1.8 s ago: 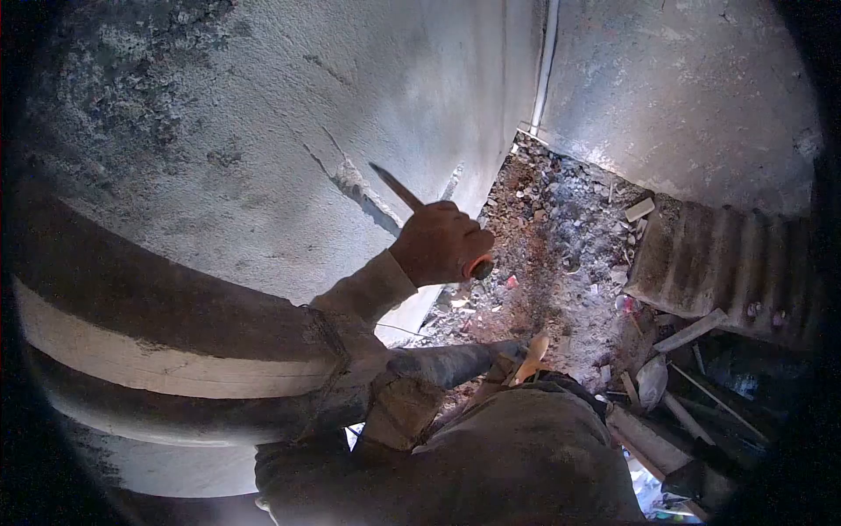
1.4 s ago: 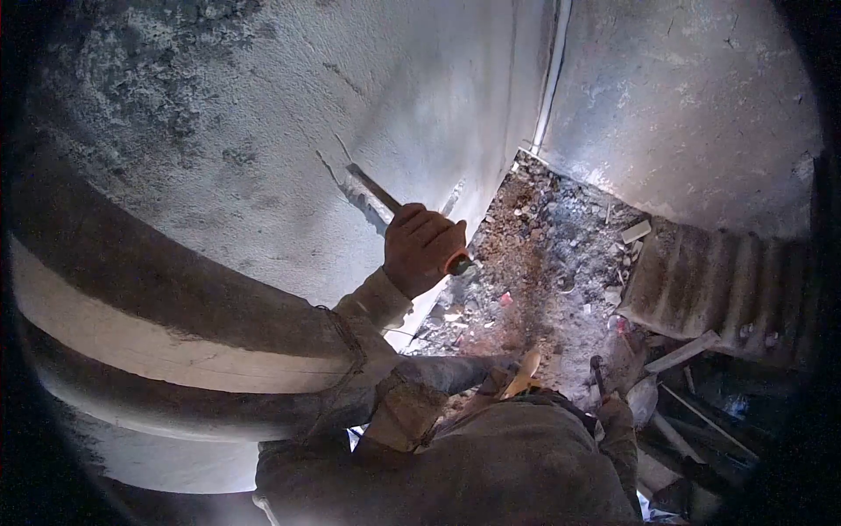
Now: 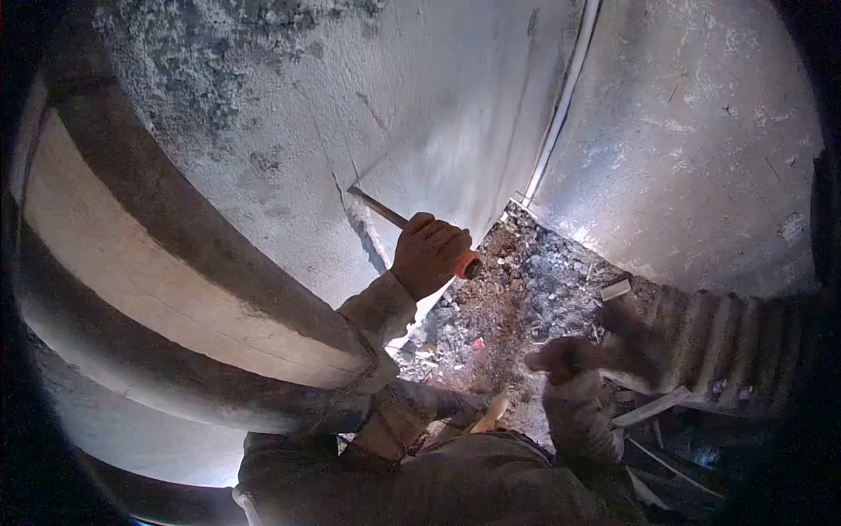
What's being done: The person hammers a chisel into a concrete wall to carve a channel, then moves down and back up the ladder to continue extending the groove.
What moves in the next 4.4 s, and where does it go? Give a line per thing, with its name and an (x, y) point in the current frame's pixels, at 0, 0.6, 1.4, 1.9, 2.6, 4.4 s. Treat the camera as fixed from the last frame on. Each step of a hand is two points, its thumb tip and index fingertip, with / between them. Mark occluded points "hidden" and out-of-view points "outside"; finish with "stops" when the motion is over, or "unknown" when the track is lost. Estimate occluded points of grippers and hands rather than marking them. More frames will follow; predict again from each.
steel chisel with orange handle: (407, 226) (406, 223) (390, 216) (427, 344) (422, 297) (382, 193)
claw hammer with black and orange handle: (598, 356) (597, 362) (671, 337) (567, 371) (520, 389) (441, 228)
left hand: (465, 249)/(465, 246) (463, 248)/(464, 243) (454, 238)/(446, 232) (440, 350)/(433, 347) (446, 309)/(442, 301) (402, 192)/(395, 190)
right hand: (570, 344)/(554, 352) (542, 356)/(533, 349) (603, 327)/(606, 325) (558, 387)/(561, 390) (523, 403)/(530, 403) (476, 264)/(486, 265)

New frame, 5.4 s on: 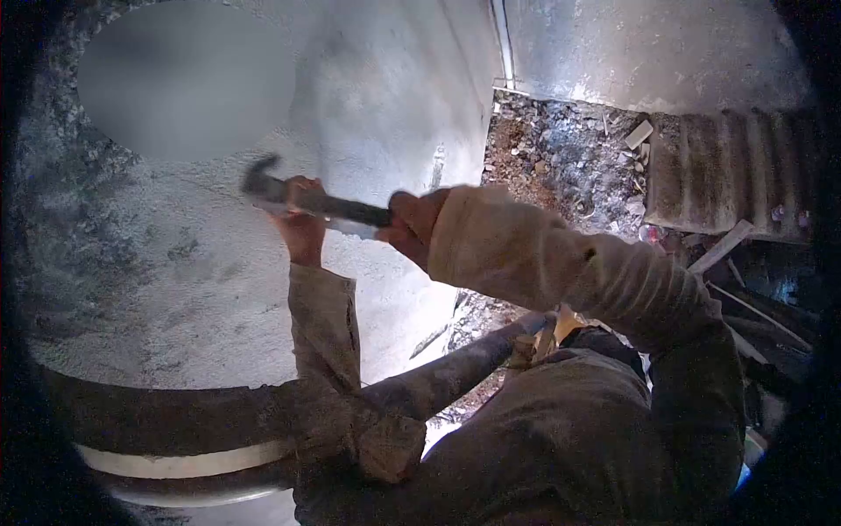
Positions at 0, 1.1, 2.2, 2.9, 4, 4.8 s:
steel chisel with orange handle: (297, 195) (287, 201) (286, 206) (302, 206) (338, 224) (451, 336)
claw hammer with black and orange handle: (344, 209) (320, 152) (332, 208) (347, 232) (371, 206) (550, 287)
left hand: (304, 185)/(299, 179) (309, 188)/(303, 190) (299, 188)/(293, 188) (316, 193)/(313, 196) (352, 220)/(349, 220) (468, 335)/(460, 335)
right hand: (405, 233)/(431, 210) (386, 214)/(417, 195) (372, 237)/(392, 213) (389, 254)/(406, 237) (409, 238)/(421, 222) (640, 345)/(648, 345)

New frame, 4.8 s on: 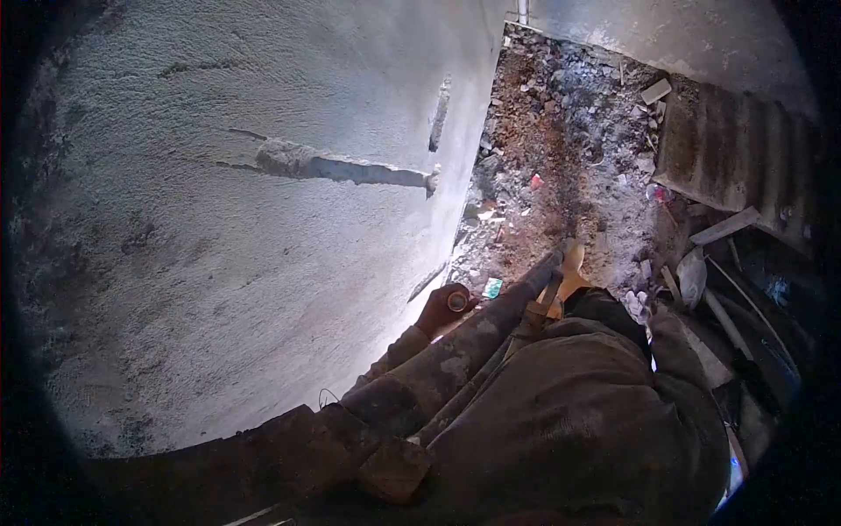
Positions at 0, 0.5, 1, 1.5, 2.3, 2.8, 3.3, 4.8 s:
steel chisel with orange handle: (457, 301) (438, 259) (468, 237) (414, 198) (409, 187) (403, 171) (402, 179) (400, 183)
claw hammer with black and orange handle: (568, 254) (596, 266) (565, 261) (554, 232) (568, 257) (513, 279) (573, 245) (576, 269)
left hand: (476, 302)/(466, 300) (449, 268)/(449, 252) (472, 270)/(469, 260) (445, 226)/(459, 203) (454, 190)/(451, 186) (450, 160)/(444, 161) (449, 175)/(446, 174) (453, 176)/(446, 173)
right hand: (645, 320)/(652, 320) (601, 284)/(604, 283) (569, 277)/(576, 276) (557, 254)/(566, 255) (547, 263)/(545, 269) (497, 288)/(505, 292) (574, 249)/(547, 252) (564, 260)/(568, 269)

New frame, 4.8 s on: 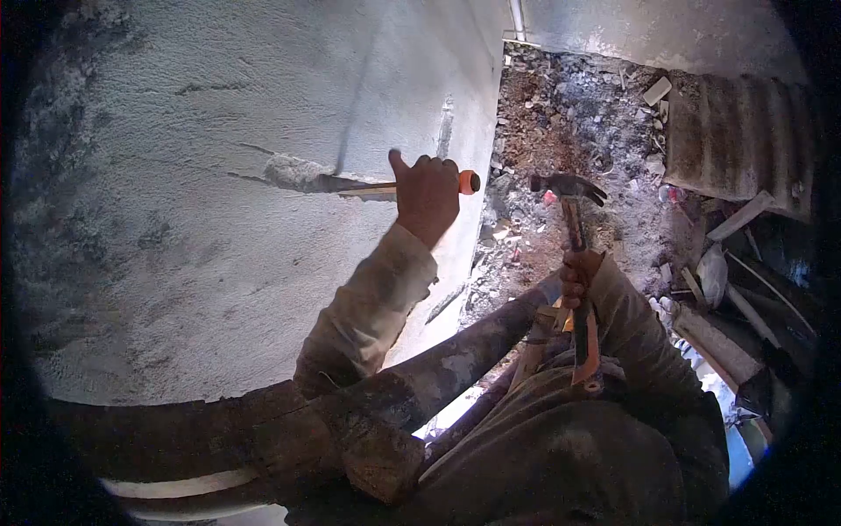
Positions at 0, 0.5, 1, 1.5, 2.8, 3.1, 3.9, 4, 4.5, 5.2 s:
steel chisel with orange handle: (398, 189) (395, 192) (393, 186) (397, 169) (384, 169) (386, 168) (388, 162) (388, 162) (390, 181) (478, 317)
claw hammer with black and orange handle: (578, 260) (582, 259) (587, 249) (575, 192) (566, 241) (575, 232) (574, 174) (532, 204) (581, 220) (657, 314)
left hand: (448, 180)/(441, 177) (449, 197)/(444, 191) (450, 182)/(442, 178) (451, 157)/(442, 154) (441, 147)/(434, 150) (438, 146)/(432, 148) (438, 144)/(430, 146) (438, 144)/(431, 145) (445, 177)/(439, 175) (490, 322)/(487, 320)
right hand: (566, 252)/(570, 261) (568, 249)/(575, 264) (584, 239)/(581, 253) (562, 192)/(558, 201) (552, 253)/(559, 253) (563, 240)/(569, 246) (550, 187)/(552, 194) (533, 203)/(536, 211) (568, 238)/(580, 234) (651, 328)/(653, 329)

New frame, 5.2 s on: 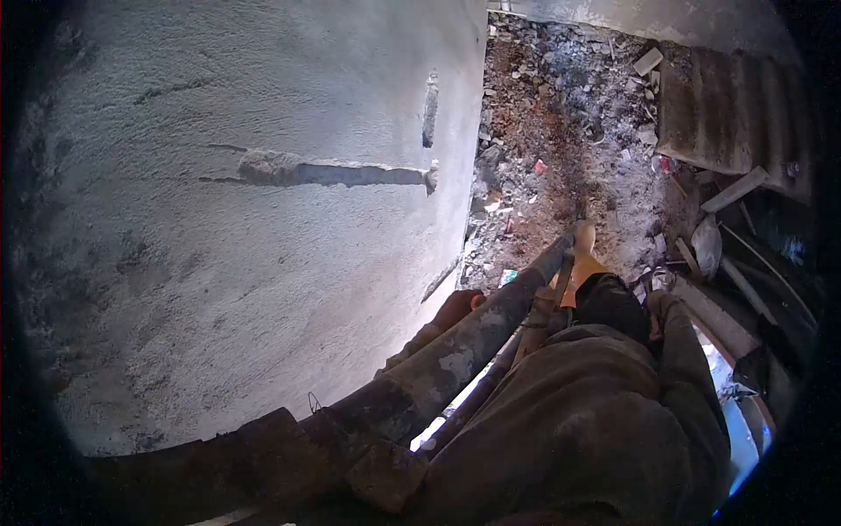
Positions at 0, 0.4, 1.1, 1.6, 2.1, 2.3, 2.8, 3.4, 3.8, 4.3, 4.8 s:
steel chisel with orange handle: (474, 301) (469, 290) (465, 305) (465, 287) (459, 298) (455, 283) (369, 225) (308, 200) (306, 202) (297, 196) (284, 189)
claw hammer with black and orange handle: (654, 289) (638, 272) (628, 273) (625, 274) (623, 272) (616, 261) (595, 211) (579, 221) (593, 212) (681, 256) (733, 229)
left hand: (487, 306)/(483, 304) (481, 291)/(474, 293) (473, 310)/(470, 306) (473, 296)/(469, 289) (470, 301)/(467, 297) (467, 279)/(459, 280) (415, 233)/(406, 220) (398, 219)/(384, 204) (387, 220)/(376, 207) (373, 198)/(357, 184) (352, 180)/(335, 169)
right hand: (649, 303)/(651, 304) (638, 291)/(640, 292) (629, 297)/(632, 297) (630, 299)/(634, 299) (632, 297)/(636, 293) (619, 286)/(623, 283) (600, 246)/(611, 238) (579, 263)/(596, 248) (577, 252)/(586, 239) (583, 239)/(591, 237) (534, 241)/(533, 222)

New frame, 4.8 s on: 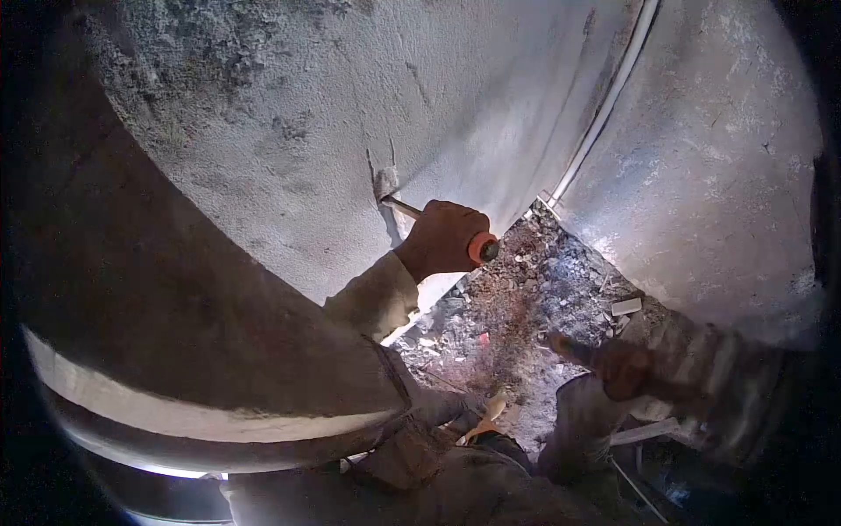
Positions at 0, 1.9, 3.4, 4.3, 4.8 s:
steel chisel with orange handle: (430, 221) (428, 221) (420, 258) (441, 243) (437, 230)
claw hammer with black and orange handle: (648, 377) (635, 336) (561, 384) (544, 383) (542, 380)
left hand: (476, 254)/(474, 240) (469, 252)/(464, 241) (454, 300)/(450, 293) (485, 265)/(488, 258) (481, 263)/(479, 243)
right hand: (539, 349)/(538, 342) (568, 347)/(570, 338) (546, 404)/(551, 405) (533, 406)/(541, 407) (531, 405)/(543, 402)

